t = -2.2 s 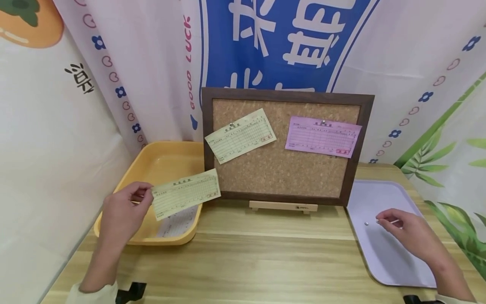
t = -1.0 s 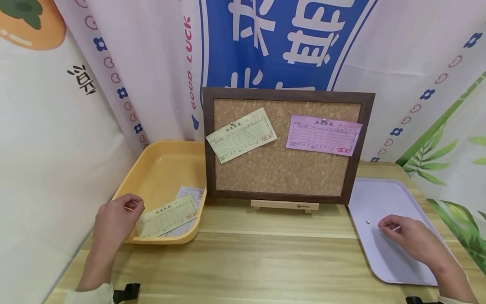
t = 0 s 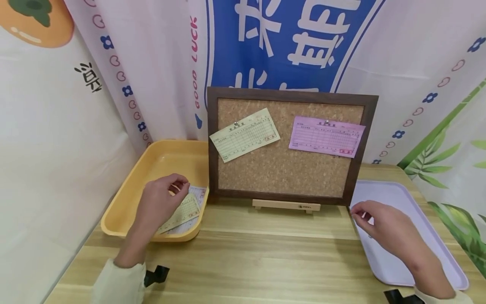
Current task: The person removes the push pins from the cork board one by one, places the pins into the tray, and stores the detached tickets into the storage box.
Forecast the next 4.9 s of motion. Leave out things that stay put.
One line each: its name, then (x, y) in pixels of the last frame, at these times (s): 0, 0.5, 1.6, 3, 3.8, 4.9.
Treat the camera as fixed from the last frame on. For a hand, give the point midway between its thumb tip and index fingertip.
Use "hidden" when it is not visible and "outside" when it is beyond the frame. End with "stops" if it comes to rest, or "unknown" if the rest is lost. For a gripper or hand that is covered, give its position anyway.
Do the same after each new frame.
left hand: (182, 185) (203, 167) (207, 138) (205, 135) (206, 138) (208, 141)
right hand: (345, 216) (315, 200) (275, 163) (238, 129) (229, 125) (228, 126)

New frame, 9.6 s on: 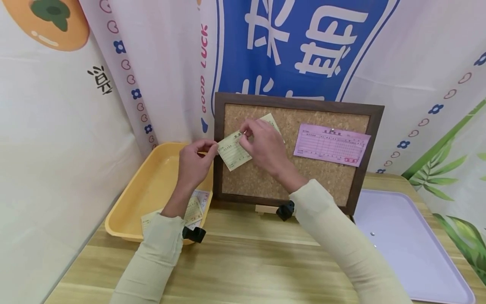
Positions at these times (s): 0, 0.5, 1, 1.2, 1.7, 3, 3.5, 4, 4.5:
yellow paper ticket: (244, 145) (245, 149) (239, 157) (231, 161) (221, 166) (187, 185) (183, 184) (185, 191) (207, 210)
silver push pin: (245, 133) (255, 142) (280, 160) (299, 171) (338, 189) (384, 223) (385, 228) (385, 228) (378, 244)
left hand: (212, 145) (205, 150) (196, 156) (191, 160) (174, 167) (143, 187) (141, 188) (145, 189) (155, 186)
right hand: (237, 135) (249, 144) (273, 161) (292, 172) (331, 190) (376, 223) (377, 229) stops

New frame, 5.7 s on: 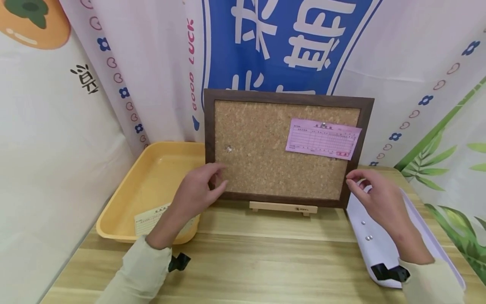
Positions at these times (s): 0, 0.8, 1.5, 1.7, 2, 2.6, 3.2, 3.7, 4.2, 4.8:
left hand: (221, 176) (259, 166) (283, 152) (287, 146) (290, 141) (293, 133) (291, 131) (290, 128) stops
right hand: (342, 181) (325, 150) (323, 133) (321, 130) (318, 125) (318, 122) stops

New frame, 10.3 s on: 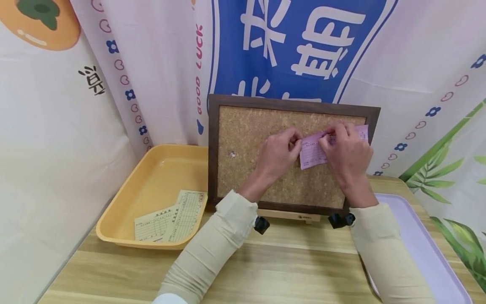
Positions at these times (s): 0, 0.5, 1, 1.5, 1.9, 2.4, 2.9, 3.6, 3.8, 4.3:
pink paper ticket: (325, 148) (326, 149) (328, 150) (334, 155) (333, 161) (334, 165) (325, 171) (278, 187) (261, 190) (227, 189)
left hand: (294, 140) (295, 142) (296, 141) (303, 146) (302, 150) (298, 157) (286, 162) (238, 179) (223, 182) (188, 183)
right hand: (322, 133) (322, 134) (326, 137) (334, 143) (337, 151) (332, 161) (337, 173) (360, 201) (365, 209) (375, 221)

